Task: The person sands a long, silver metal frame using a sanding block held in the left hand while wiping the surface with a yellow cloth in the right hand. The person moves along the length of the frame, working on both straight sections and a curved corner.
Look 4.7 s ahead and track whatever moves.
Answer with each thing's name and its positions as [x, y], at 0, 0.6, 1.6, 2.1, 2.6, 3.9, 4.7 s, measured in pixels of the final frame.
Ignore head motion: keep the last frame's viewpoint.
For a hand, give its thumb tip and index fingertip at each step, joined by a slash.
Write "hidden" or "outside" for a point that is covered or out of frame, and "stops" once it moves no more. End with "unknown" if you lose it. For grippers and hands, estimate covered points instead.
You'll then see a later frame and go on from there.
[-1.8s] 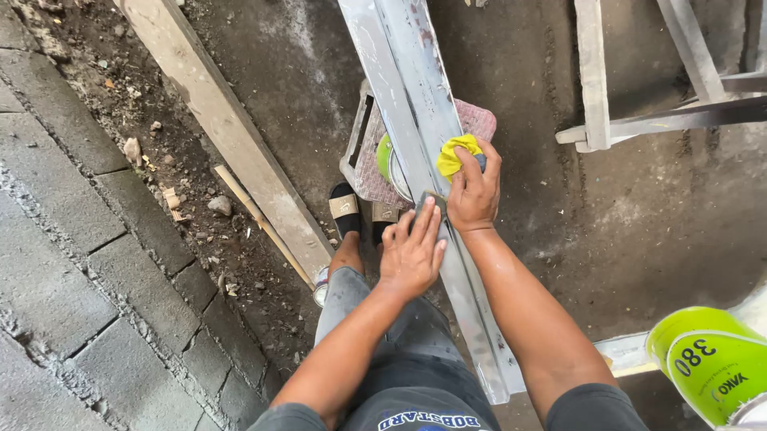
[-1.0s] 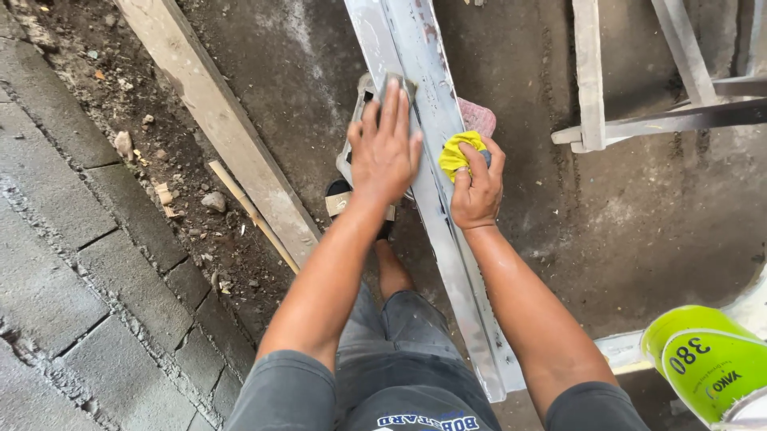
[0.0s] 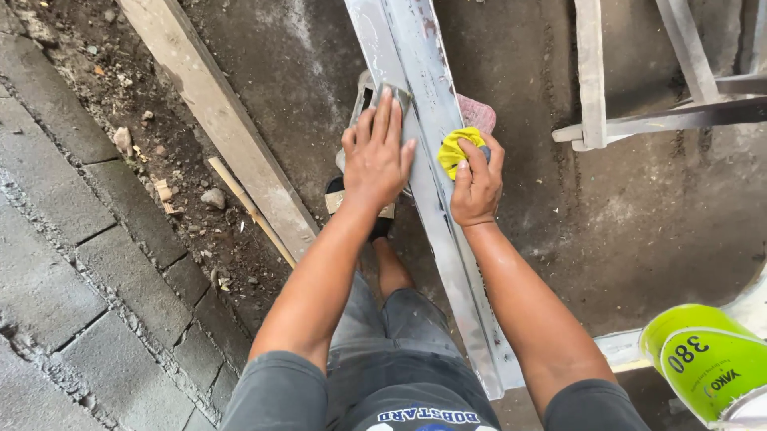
grey sanding block: [392, 98] [392, 105] [392, 93] [400, 87] [406, 85] [424, 177] [374, 57]
yellow cloth with blue-grey pad: [461, 151] [463, 154] [462, 151] [463, 151] [463, 152] [464, 152] [443, 91]
left hand: [412, 143]/[392, 102] [421, 147]/[391, 106] [423, 138]/[392, 97] [427, 142]/[405, 99] [427, 136]/[412, 93] [443, 218]/[423, 173] [398, 103]/[375, 59]
right hand: [463, 165]/[462, 143] [459, 167]/[462, 147] [460, 164]/[463, 145] [460, 164]/[463, 145] [461, 164]/[463, 144] [462, 163]/[463, 145] [440, 100]/[441, 80]

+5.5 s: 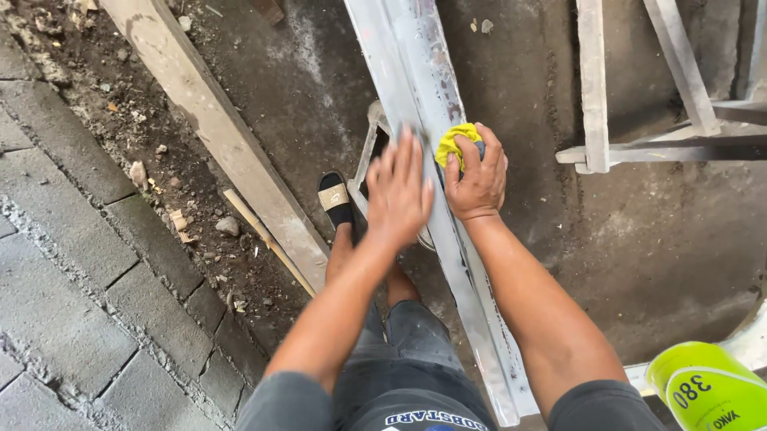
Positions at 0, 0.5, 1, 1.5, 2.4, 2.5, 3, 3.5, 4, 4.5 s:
grey sanding block: [409, 135] [398, 81] [392, 46] [386, 53] [417, 157] [406, 102] [413, 118] [412, 138] [401, 126] [411, 137]
left hand: [431, 184]/[413, 141] [419, 132]/[396, 88] [419, 100]/[393, 53] [418, 97]/[387, 53] [440, 198]/[416, 156] [428, 150]/[405, 101] [435, 169]/[411, 121] [439, 183]/[411, 138] [429, 166]/[399, 124] [440, 184]/[413, 140]
right hand: [452, 156]/[460, 136] [449, 165]/[456, 141] stops

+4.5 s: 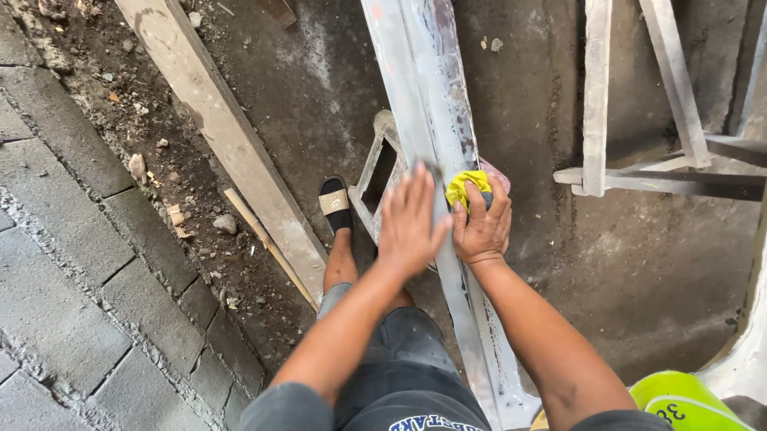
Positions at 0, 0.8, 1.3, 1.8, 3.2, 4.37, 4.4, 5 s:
grey sanding block: [423, 174] [418, 130] [431, 208] [417, 134] [448, 292] [450, 309] [449, 307] [437, 244]
yellow cloth with blue-grey pad: [469, 189] [466, 191] [467, 192] [473, 233] [476, 233] stops
left hand: [448, 220]/[426, 177] [439, 174]/[418, 131] [445, 251]/[432, 211] [436, 183]/[416, 138] [461, 325]/[448, 288] [458, 339]/[449, 305] [459, 343]/[450, 309] [451, 284]/[438, 247]
right hand: [458, 206]/[468, 184] [458, 206]/[466, 184] [459, 210]/[468, 188] [467, 249]/[470, 230] [469, 249]/[473, 231] stops

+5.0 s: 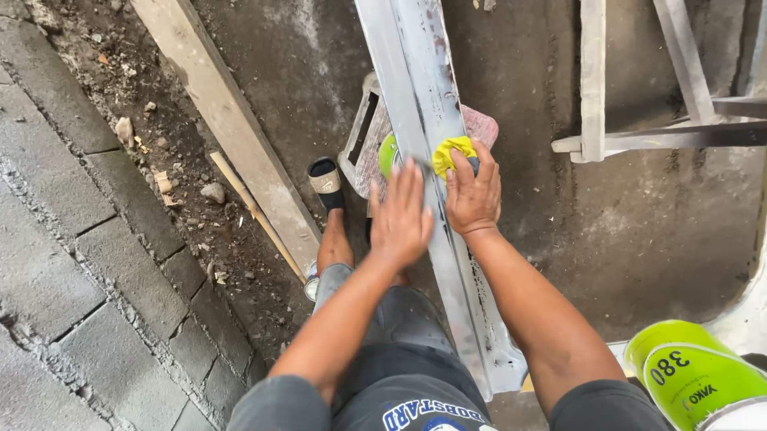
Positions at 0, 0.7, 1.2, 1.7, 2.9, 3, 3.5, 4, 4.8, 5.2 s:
grey sanding block: [412, 168] [392, 68] [380, 41] [386, 40] [392, 78] [397, 77] [359, 121] [375, 80] [411, 127] [386, 35]
yellow cloth with blue-grey pad: [455, 157] [455, 158] [457, 159] [457, 161] [448, 90] [443, 53] outside [439, 126] [446, 148] [445, 149]
left hand: [429, 211]/[413, 170] [415, 126]/[394, 76] [409, 94]/[380, 43] [413, 101]/[388, 50] [401, 101]/[392, 63] [398, 90]/[390, 62] [360, 127]/[352, 104] [385, 90]/[371, 66] [420, 165]/[410, 129] [412, 101]/[390, 52]
right hand: [450, 173]/[452, 151] [451, 174]/[453, 153] [453, 174]/[455, 153] [452, 177]/[455, 155] [418, 100]/[421, 62] [413, 61]/[413, 15] outside [420, 151]/[419, 119] [442, 169]/[439, 143] [441, 172]/[438, 145]

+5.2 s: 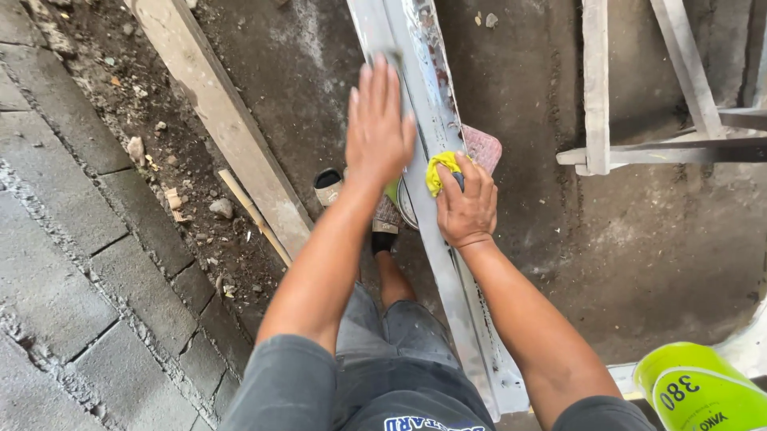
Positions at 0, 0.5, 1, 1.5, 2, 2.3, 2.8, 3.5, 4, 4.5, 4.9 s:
grey sanding block: [386, 63] [390, 86] [384, 63] outside outside outside outside outside outside outside outside
yellow cloth with blue-grey pad: [446, 171] [444, 176] [448, 176] [419, 25] [420, 27] [420, 31] stops
left hand: [412, 126]/[390, 80] [422, 136]/[393, 91] [419, 114]/[388, 69] [402, 5]/outside [414, 42]/outside outside outside [419, 29]/outside [415, 17]/outside [413, 1]/outside outside
right hand: [442, 193]/[438, 168] [441, 196]/[437, 172] [435, 196]/[440, 168] [403, 62]/[410, 14] [406, 58]/[410, 20] [406, 60]/[410, 23] [405, 64]/[409, 25] stops

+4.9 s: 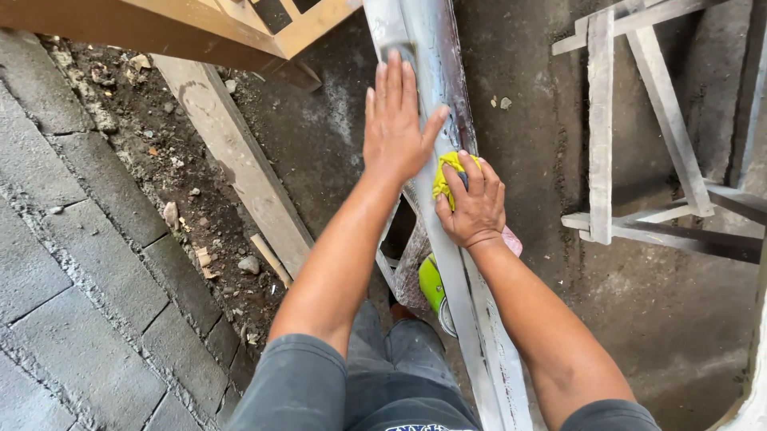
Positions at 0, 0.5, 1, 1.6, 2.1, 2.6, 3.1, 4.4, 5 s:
grey sanding block: [398, 56] [393, 47] [403, 43] [397, 64] [399, 75] [403, 72] [406, 78] [431, 169] [423, 148]
yellow cloth with blue-grey pad: [454, 174] [456, 173] [455, 174] [458, 175] [458, 174] [458, 174] [458, 174] [461, 187] [475, 260]
left hand: [444, 116]/[404, 71] [447, 110]/[402, 64] [454, 113]/[412, 64] [442, 120]/[400, 71] [447, 130]/[404, 83] [450, 127]/[406, 79] [449, 126]/[405, 79] [458, 225]/[432, 176] [457, 205]/[426, 159]
right hand: [441, 198]/[445, 167] [443, 198]/[447, 168] [443, 199]/[446, 169] [445, 197]/[449, 168] [445, 197]/[449, 168] [445, 197]/[449, 167] [445, 197]/[449, 167] [450, 211]/[453, 186] [464, 279]/[467, 256]

